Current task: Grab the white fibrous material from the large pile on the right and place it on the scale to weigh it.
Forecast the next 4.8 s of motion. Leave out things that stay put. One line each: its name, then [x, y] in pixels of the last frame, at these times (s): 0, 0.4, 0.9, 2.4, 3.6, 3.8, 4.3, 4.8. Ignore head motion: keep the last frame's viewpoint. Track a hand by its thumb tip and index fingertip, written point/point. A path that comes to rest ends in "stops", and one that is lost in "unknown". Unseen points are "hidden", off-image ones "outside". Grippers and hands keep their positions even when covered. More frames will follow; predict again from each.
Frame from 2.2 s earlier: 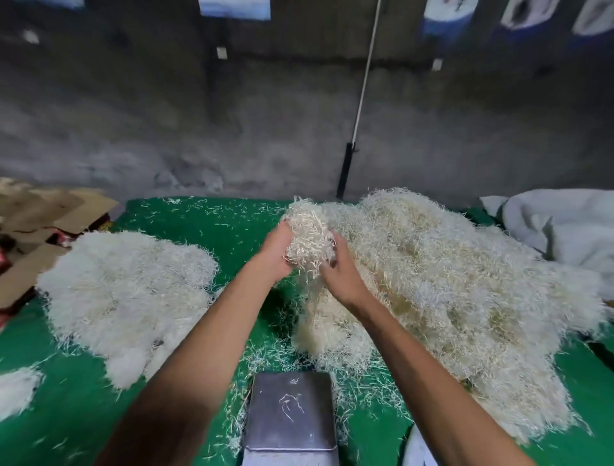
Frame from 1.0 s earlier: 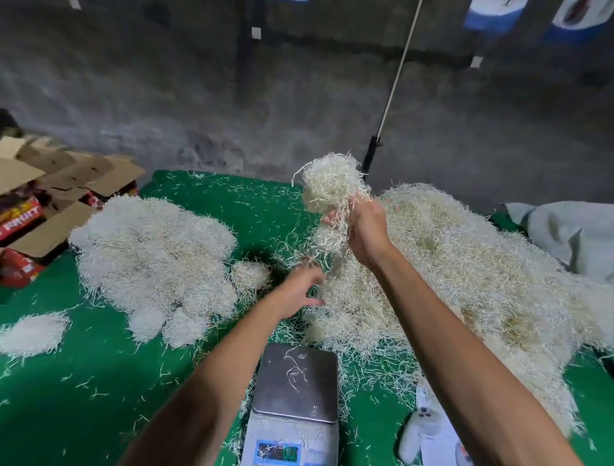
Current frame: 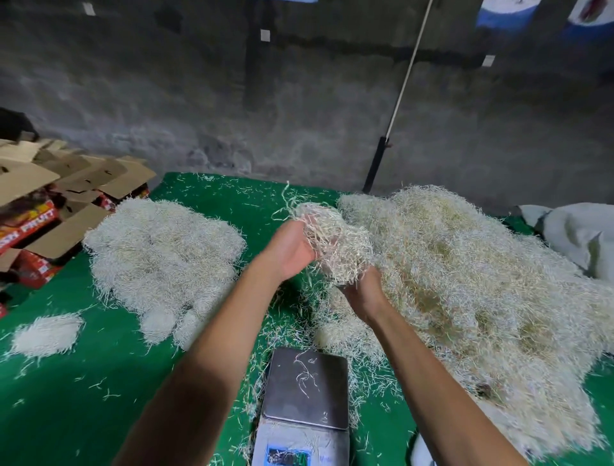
bunch of white shredded fibers: [336, 242] [319, 271] [323, 335] [306, 383] [306, 383] [306, 383] [318, 385] [318, 374]
left hand: [314, 226]/[324, 222] [310, 289]/[316, 255] [317, 325]/[302, 309] [244, 429]/[243, 407] [236, 422]/[237, 418] [230, 428]/[233, 426] [335, 419]/[329, 364] [312, 391]/[313, 363]
right hand: [352, 280]/[345, 277] [315, 264]/[338, 271] [336, 318]/[331, 333] [360, 459]/[365, 429] [336, 432]/[345, 434] [350, 434]/[343, 443] [328, 419]/[345, 406] [368, 352]/[363, 362]

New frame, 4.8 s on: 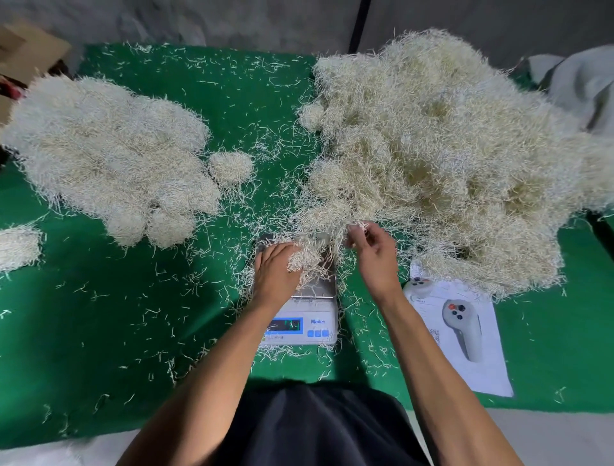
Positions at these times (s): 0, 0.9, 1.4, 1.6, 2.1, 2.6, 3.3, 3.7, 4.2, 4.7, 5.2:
bunch of white shredded fibers: [305, 256] [303, 259] [304, 253] [303, 258] [289, 262] [289, 262] [304, 264] [306, 255] [300, 259] [297, 257] [301, 253]
left hand: [300, 270]/[298, 245] [287, 274]/[295, 244] [311, 273]/[303, 246] [315, 274]/[299, 240] [227, 286]/[232, 277] [236, 312]/[241, 295] [310, 241]/[295, 217] [311, 230]/[303, 213] [294, 240]/[287, 225] [291, 234]/[281, 217] [296, 233]/[290, 217]
right hand: [354, 227]/[348, 237] outside/[356, 7] [345, 168]/[355, 184] [348, 208]/[348, 217] [355, 280]/[353, 274] [348, 313]/[349, 297] [333, 224]/[330, 226] [314, 209]/[314, 218] [337, 92]/[333, 104] [349, 146]/[351, 136] [293, 212]/[303, 226]

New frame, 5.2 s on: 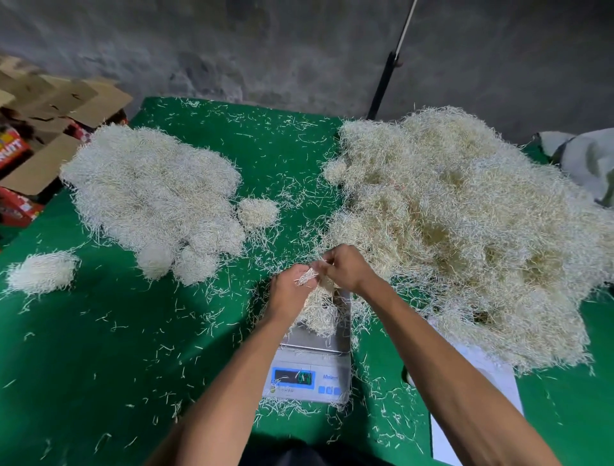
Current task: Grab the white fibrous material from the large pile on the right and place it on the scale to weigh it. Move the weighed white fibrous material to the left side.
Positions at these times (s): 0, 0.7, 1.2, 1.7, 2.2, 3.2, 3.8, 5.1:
bunch of white shredded fibers: [319, 304] [308, 276] [297, 304] [312, 304] [312, 301] [307, 302] [257, 275] [241, 178]
left hand: [315, 283]/[311, 267] [299, 255]/[305, 231] [286, 281]/[296, 270] [314, 272]/[295, 261] [281, 271]/[279, 268] [295, 291]/[298, 284] [264, 287]/[268, 275] [227, 213]/[243, 221]
right hand: [315, 264]/[324, 278] [310, 236]/[312, 255] [328, 159]/[329, 189] [351, 213]/[361, 202] [373, 300]/[364, 312] [322, 285]/[320, 283] [257, 278]/[256, 255] [242, 146]/[234, 167]

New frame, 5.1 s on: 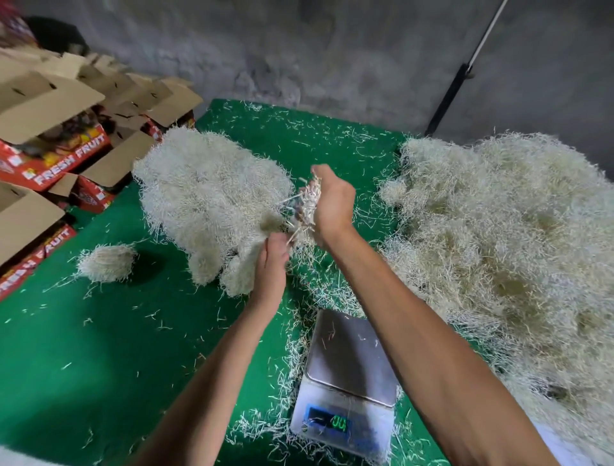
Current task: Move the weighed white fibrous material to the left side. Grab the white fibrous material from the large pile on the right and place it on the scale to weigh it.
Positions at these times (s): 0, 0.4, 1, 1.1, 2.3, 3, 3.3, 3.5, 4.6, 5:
bunch of white shredded fibers: [306, 207] [331, 202] [286, 218] [272, 197] [294, 213] hidden hidden hidden hidden hidden
bunch of white shredded fibers: hidden hidden hidden hidden [399, 274] [370, 251] [363, 235] [378, 240] [318, 244] [328, 251]
left hand: [284, 237]/[298, 245] [303, 278]/[304, 300] [304, 206]/[285, 214] [297, 200]/[258, 191] [390, 241]/[377, 252] [358, 246]/[346, 243] [357, 253]/[332, 233] [355, 249]/[345, 237] [317, 237]/[306, 234] [325, 259]/[287, 251]
right hand: [312, 173]/[300, 193] [333, 174]/[334, 182] [320, 222]/[321, 206] [339, 228]/[335, 216] [426, 265]/[426, 265] [447, 247]/[449, 256] [383, 262]/[404, 234] [396, 265]/[401, 262] [446, 269]/[459, 266] [366, 279]/[371, 289]

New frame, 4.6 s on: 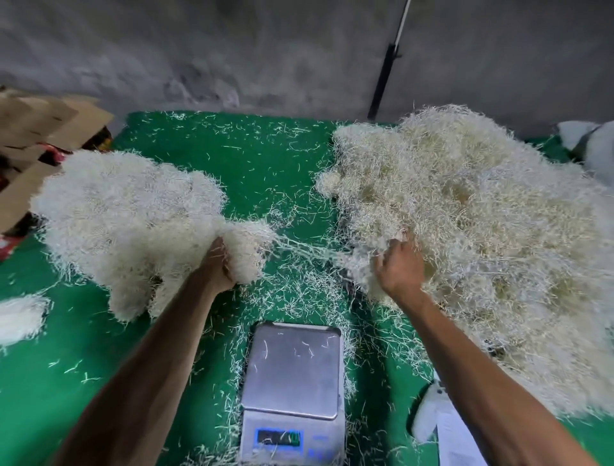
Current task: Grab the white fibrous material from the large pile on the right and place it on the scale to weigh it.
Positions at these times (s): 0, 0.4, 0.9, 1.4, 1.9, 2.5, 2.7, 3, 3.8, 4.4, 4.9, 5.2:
bunch of white shredded fibers: [246, 254] [254, 260] [235, 271] [216, 282] [236, 318] [246, 371] [241, 371] [243, 366] [270, 315] [303, 298] [297, 327] [299, 327]
left hand: [241, 247]/[233, 245] [247, 270]/[212, 267] unknown
right hand: [376, 255]/[389, 249] [296, 281]/[304, 291] [367, 248]/[354, 249] [394, 249]/[387, 248] [350, 291]/[363, 296] [326, 342]/[344, 361] [323, 346]/[343, 357] [327, 341]/[344, 340] [311, 304]/[300, 325] [326, 284]/[349, 265] [296, 295]/[296, 295] [318, 328]/[318, 311]

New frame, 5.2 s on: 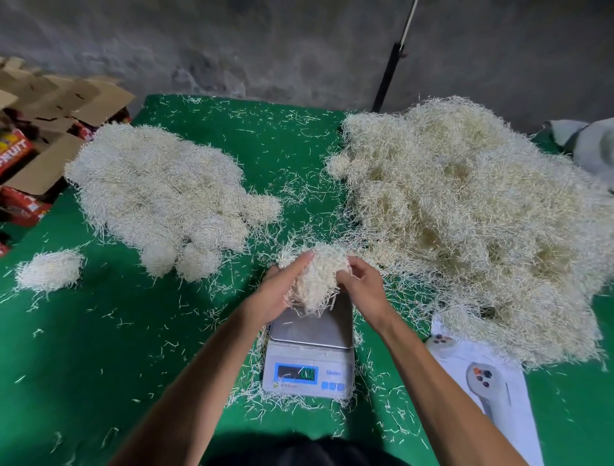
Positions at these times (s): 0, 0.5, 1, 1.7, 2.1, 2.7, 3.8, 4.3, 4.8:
bunch of white shredded fibers: [318, 277] [313, 297] [313, 297] [313, 297] [321, 293] [319, 283] [278, 269] [312, 291] [318, 305]
left hand: [313, 253]/[292, 262] [278, 285]/[272, 284] [257, 356]/[258, 334] [257, 354]/[263, 343] [333, 304]/[316, 260] [325, 265]/[322, 246] [277, 227]/[271, 237] [293, 252]/[290, 265] [300, 294]/[283, 298]
right hand: [335, 276]/[335, 263] [370, 299]/[369, 299] [366, 355]/[376, 332] [364, 362]/[371, 341] [337, 285]/[344, 279] [346, 254]/[339, 265] [387, 211]/[390, 221] [413, 237]/[387, 249] [395, 262]/[378, 271]

